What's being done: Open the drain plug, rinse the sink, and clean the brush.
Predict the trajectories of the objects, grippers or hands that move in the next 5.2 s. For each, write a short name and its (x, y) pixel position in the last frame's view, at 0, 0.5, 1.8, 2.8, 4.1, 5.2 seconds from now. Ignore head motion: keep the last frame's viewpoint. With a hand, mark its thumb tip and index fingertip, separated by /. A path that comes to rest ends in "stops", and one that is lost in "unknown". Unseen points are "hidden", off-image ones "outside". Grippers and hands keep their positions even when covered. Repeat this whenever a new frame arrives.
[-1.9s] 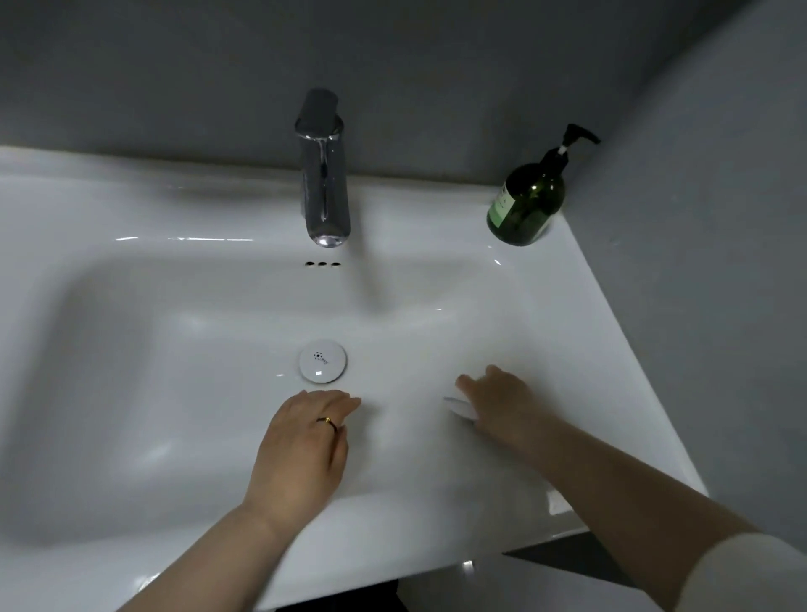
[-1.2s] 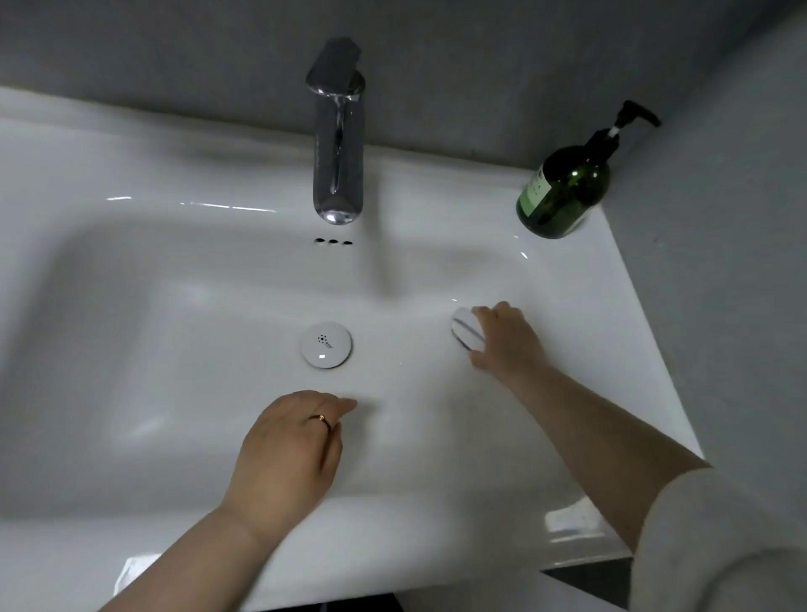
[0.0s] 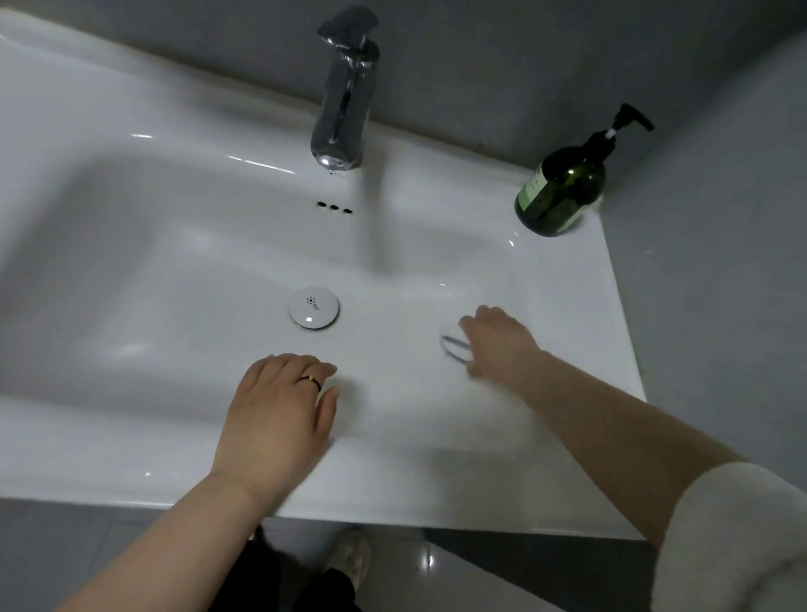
white scrub brush with black bristles: (463, 348) (462, 394) (456, 302) (466, 334) (440, 357) (353, 285)
chrome faucet lever: (347, 26) (347, 26) (347, 26) (347, 26) (347, 26) (356, 7)
left hand: (330, 387)/(321, 384) (322, 384)/(316, 382) (322, 377)/(319, 379) (324, 377)/(319, 378) (326, 381)/(328, 381) (363, 7)/(354, 14)
right hand: (468, 358)/(466, 324) (465, 403)/(456, 368) (457, 312)/(461, 285) (468, 339)/(458, 308) (425, 358)/(435, 335) (357, 256)/(356, 265)

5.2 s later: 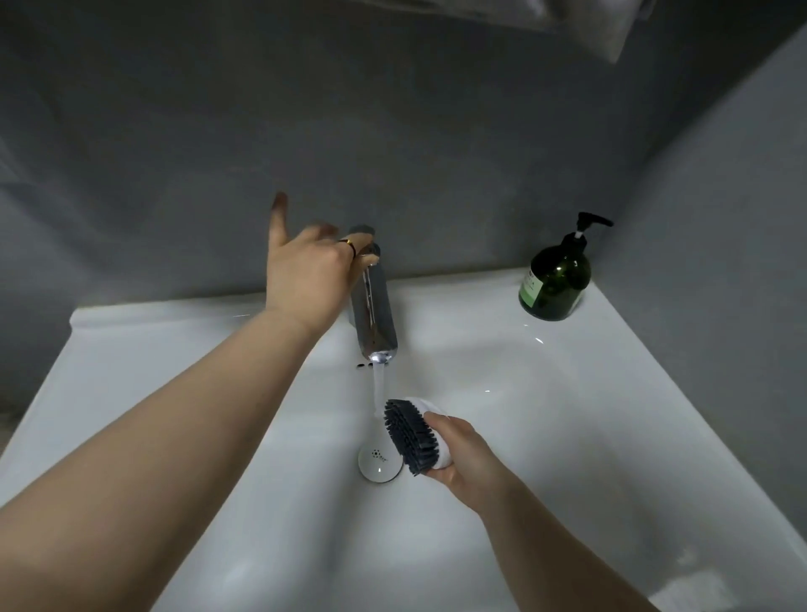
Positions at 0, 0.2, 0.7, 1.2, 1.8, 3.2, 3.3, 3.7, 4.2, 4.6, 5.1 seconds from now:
white scrub brush with black bristles: (417, 435) (393, 416) (398, 384) (384, 390) (368, 406) (575, 406) (582, 410) (610, 408) (575, 402) (592, 406) (600, 405)
left hand: (372, 246)/(360, 242) (376, 309)/(339, 254) (383, 349)/(379, 305) (383, 349)/(382, 300) (383, 350)/(380, 308) (385, 388)/(400, 395) (393, 381)/(403, 391) (446, 421)/(468, 433) (375, 409)/(396, 408) (375, 385)/(393, 381) (499, 431)/(522, 440)
right hand: (415, 411)/(411, 412) (397, 396)/(384, 394) (399, 357)/(387, 370) (381, 363)/(369, 374) (368, 376)/(358, 389) (589, 376)/(591, 396) (598, 378)/(598, 399) (626, 376)/(627, 400) (591, 370)/(592, 391) (609, 375)/(614, 397) (618, 377)/(618, 397)

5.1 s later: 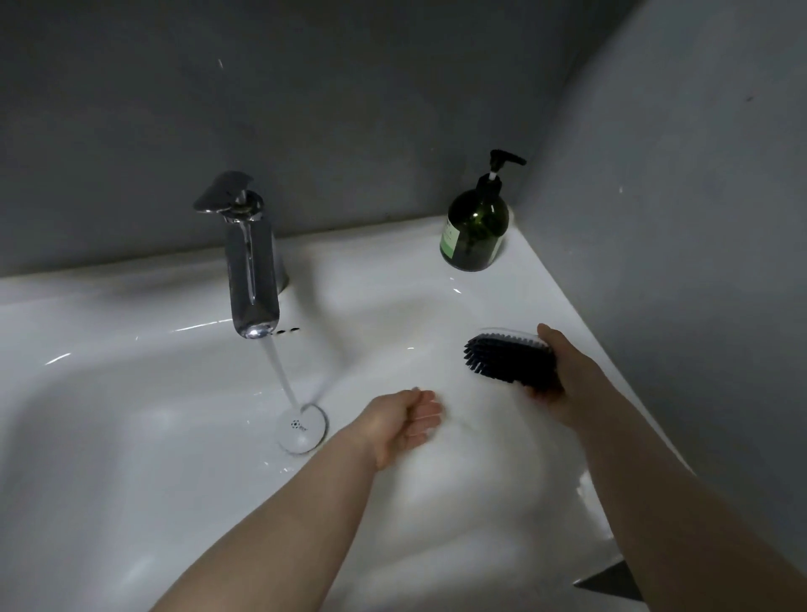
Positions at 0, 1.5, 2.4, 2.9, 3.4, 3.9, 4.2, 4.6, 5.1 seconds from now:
white scrub brush with black bristles: (512, 357) (117, 426) (192, 438) (322, 393) (368, 360) (398, 399) (414, 397) (251, 432) (65, 343)
left hand: (416, 391)/(436, 399) (101, 434)/(92, 411) (179, 437)/(179, 422) (244, 405)/(235, 384) (187, 429)/(195, 417) (182, 435)/(191, 422) (172, 444)/(179, 429) (38, 470)/(45, 446) outside
right hand: (530, 328)/(529, 348) (246, 365)/(225, 379) (170, 344)/(175, 332) (311, 348)/(333, 363) (381, 326)/(386, 353) (375, 359)/(393, 360) (387, 363)/(408, 369) (245, 415)/(246, 407) (59, 319)/(54, 310)

